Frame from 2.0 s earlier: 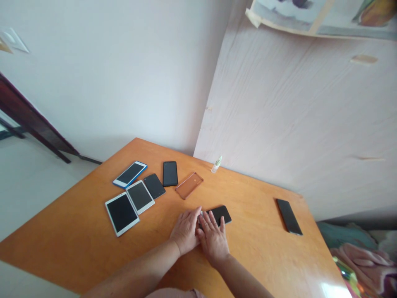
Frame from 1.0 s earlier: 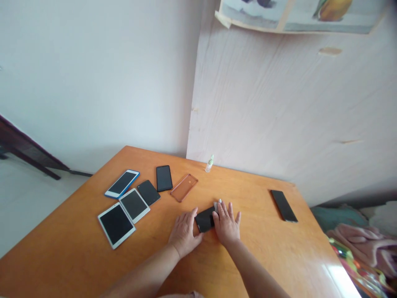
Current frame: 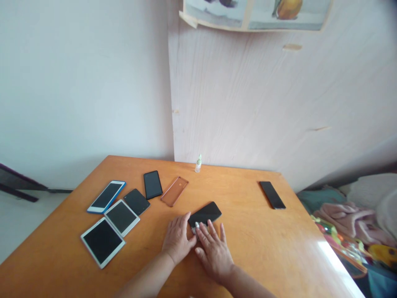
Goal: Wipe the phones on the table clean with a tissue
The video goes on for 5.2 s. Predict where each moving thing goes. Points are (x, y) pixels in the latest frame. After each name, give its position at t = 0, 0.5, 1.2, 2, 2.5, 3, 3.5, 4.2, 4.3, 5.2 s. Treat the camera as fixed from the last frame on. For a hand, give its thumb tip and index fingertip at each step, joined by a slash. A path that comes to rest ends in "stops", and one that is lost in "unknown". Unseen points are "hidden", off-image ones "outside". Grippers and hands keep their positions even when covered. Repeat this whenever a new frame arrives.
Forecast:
crumpled white tissue: (195, 229) (199, 225) (192, 228) (194, 216) (195, 227) (206, 221) (217, 213) (195, 226) (211, 210) (207, 204)
right hand: (200, 244)/(198, 226) (202, 237)/(200, 223) (197, 240)/(194, 224) (197, 225)/(195, 212) (199, 240)/(196, 223) (207, 234)/(205, 220) (215, 224)/(216, 213) (199, 236)/(197, 223) (210, 222)/(211, 211) (205, 213)/(204, 204)

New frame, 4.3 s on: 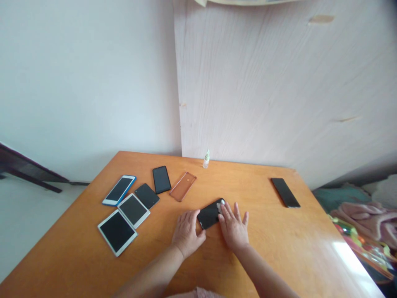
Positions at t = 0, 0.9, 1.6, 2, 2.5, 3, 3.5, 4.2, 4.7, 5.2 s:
crumpled white tissue: (220, 207) (216, 200) (201, 220) (200, 217) (204, 210) (220, 205) (222, 210) (204, 214) (208, 208) (221, 209)
right hand: (218, 219)/(219, 208) (213, 210)/(212, 200) (206, 232)/(202, 219) (204, 226)/(201, 213) (206, 221)/(204, 208) (219, 219)/(218, 207) (220, 223)/(219, 211) (207, 224)/(204, 212) (209, 220)/(208, 208) (221, 222)/(220, 209)

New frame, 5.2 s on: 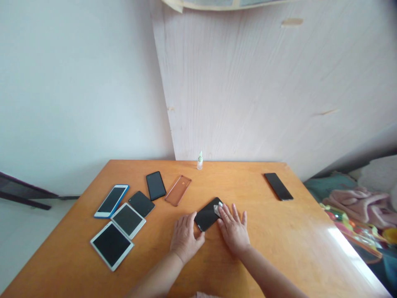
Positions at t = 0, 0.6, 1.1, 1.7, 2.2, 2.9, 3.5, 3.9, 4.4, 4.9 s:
black smartphone with white back label: (209, 214) (210, 214) (210, 215) (205, 225) (213, 222) (218, 217) (212, 228) (212, 220) (198, 216) (192, 215)
crumpled white tissue: (218, 209) (237, 214) stops
translucent brown phone case: (178, 190) (178, 190) (178, 190) (178, 190) (178, 191) (185, 205) (188, 205) (188, 205) (188, 205) (183, 210)
left hand: (199, 232)/(196, 214) (199, 232)/(196, 214) (203, 233)/(199, 218) (195, 232)/(196, 215) (177, 210)/(177, 207) (193, 230)/(195, 225) (202, 234)/(206, 220) (194, 227)/(202, 218) (194, 225)/(197, 228) (191, 242)/(191, 238)
right hand: (219, 223)/(217, 210) (238, 221)/(240, 208) (228, 227)/(224, 215) (218, 235)/(214, 216) (218, 233)/(221, 221) (231, 227)/(223, 221) (225, 234)/(217, 230) (228, 224)/(237, 204) (205, 230)/(201, 237) (200, 222)/(202, 226)

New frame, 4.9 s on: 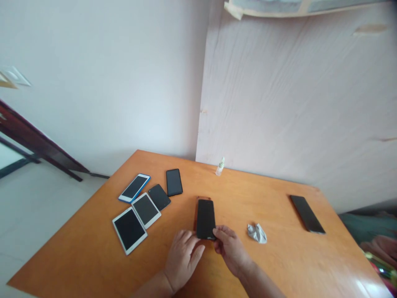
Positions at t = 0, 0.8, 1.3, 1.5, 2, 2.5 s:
left hand: (202, 248)/(203, 243) (200, 249)/(207, 241) (197, 249)/(203, 245) (193, 239)/(196, 233) (194, 228)/(193, 225) (194, 228)/(193, 225)
right hand: (215, 229)/(215, 234) (208, 224)/(212, 229) (210, 229)/(214, 227) stops

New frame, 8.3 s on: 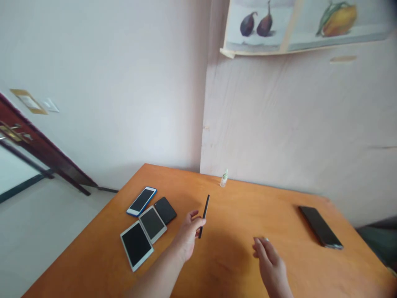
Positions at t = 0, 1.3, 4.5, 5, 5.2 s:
black smartphone: (204, 216) (231, 258) (251, 264) (252, 256) (247, 252)
black phone case: (203, 216) (228, 258) (219, 255) (211, 226) (208, 220)
left hand: (203, 220)/(200, 213) (223, 226)/(223, 236) (216, 222)/(209, 236) (211, 201)/(208, 210) (210, 205)/(207, 200)

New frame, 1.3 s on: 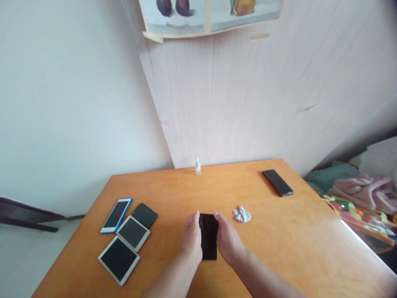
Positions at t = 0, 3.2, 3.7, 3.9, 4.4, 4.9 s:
black smartphone: (208, 236) (226, 234) (228, 227) (224, 225) (215, 219) (213, 218)
black phone case: (208, 237) (202, 237) (193, 215) (189, 211) (185, 207) (184, 209)
left hand: (198, 212)/(201, 220) (194, 211)/(191, 225) (187, 193)/(187, 202) (187, 197)/(184, 193) (191, 224)/(197, 216) (218, 244)/(208, 221)

